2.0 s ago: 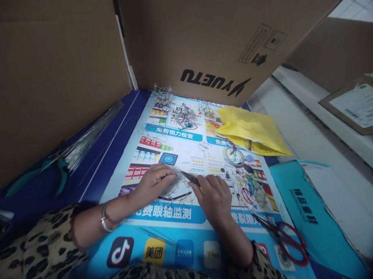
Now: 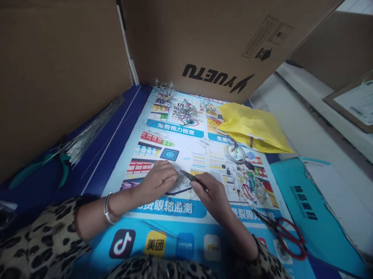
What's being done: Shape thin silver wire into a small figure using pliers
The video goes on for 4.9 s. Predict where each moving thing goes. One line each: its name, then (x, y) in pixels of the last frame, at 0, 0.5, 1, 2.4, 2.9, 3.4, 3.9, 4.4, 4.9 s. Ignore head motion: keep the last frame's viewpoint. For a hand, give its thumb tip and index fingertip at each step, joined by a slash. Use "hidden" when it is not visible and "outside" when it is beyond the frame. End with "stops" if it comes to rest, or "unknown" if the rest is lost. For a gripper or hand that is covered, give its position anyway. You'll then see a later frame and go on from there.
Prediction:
yellow-handled needle-nose pliers: (194, 178) (195, 179) (196, 183) (192, 183) (187, 182) (190, 182) stops
left hand: (178, 176)/(174, 184) (178, 177)/(180, 181) (173, 177)/(184, 174) (170, 180)/(172, 182) stops

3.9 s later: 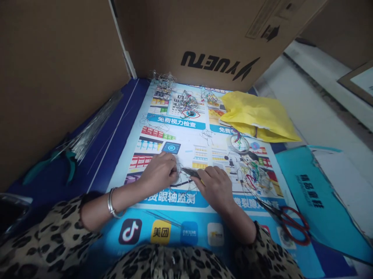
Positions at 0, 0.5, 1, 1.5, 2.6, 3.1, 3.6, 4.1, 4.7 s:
left hand: (173, 171)/(174, 174) (171, 170)/(172, 172) (172, 170)/(173, 173) (173, 169)/(173, 172) (180, 167)/(181, 172) (176, 168)/(176, 165) (176, 169)/(174, 173) (177, 169)/(175, 174) (174, 170)/(174, 173)

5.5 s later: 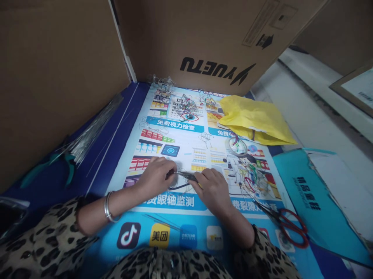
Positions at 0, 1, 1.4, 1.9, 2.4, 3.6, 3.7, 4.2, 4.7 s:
yellow-handled needle-nose pliers: (192, 177) (190, 178) (188, 179) (188, 179) (186, 178) (181, 178) (181, 179) (182, 178) (186, 181)

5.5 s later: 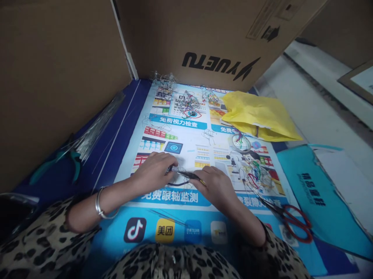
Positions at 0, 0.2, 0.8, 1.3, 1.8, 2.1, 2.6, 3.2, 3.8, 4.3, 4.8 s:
small silver wire figure: (177, 172) (179, 172) (182, 168) (181, 166) stops
left hand: (171, 171)/(176, 167) (178, 172)/(181, 168) (180, 168)/(179, 172) (177, 165)/(177, 168) (176, 163)/(175, 167) (176, 162)/(175, 167) (177, 163)/(175, 167) (178, 164)/(176, 168) (177, 162)/(175, 166) stops

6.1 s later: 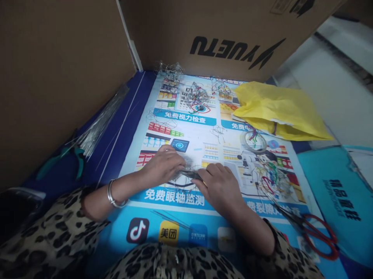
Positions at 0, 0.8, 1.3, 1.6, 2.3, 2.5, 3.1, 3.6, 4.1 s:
yellow-handled needle-nose pliers: (195, 175) (194, 175) (193, 176) (192, 176) (204, 173) (205, 172) (207, 173) (204, 177) (204, 181)
left hand: (184, 165)/(183, 169) (183, 167)/(185, 169) (181, 169)/(185, 175) (180, 169)/(186, 174) (180, 160)/(180, 162) (179, 160)/(181, 161) (181, 165)/(184, 165) stops
right hand: (194, 179)/(200, 176) (194, 180)/(199, 176) (191, 179)/(198, 177) (190, 179)/(198, 179) (204, 176)/(208, 171) (206, 176)/(209, 171) (206, 177)/(211, 175) (203, 181)/(207, 177) (204, 185)/(208, 181)

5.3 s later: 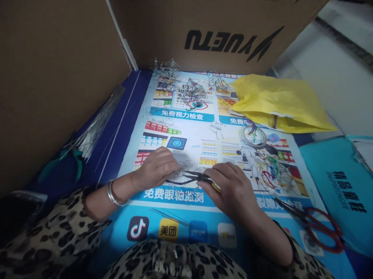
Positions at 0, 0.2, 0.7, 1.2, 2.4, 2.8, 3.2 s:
yellow-handled needle-nose pliers: (202, 177) (200, 180) (196, 180) stops
small silver wire figure: (184, 169) (183, 173) (185, 175) (185, 174) (184, 176) stops
left hand: (176, 170)/(181, 169) (177, 170)/(181, 169) (179, 173)/(184, 172) (180, 174)/(185, 174) (181, 179)/(184, 179) stops
right hand: (200, 181)/(205, 176) (200, 184)/(206, 180) (195, 184)/(201, 180) stops

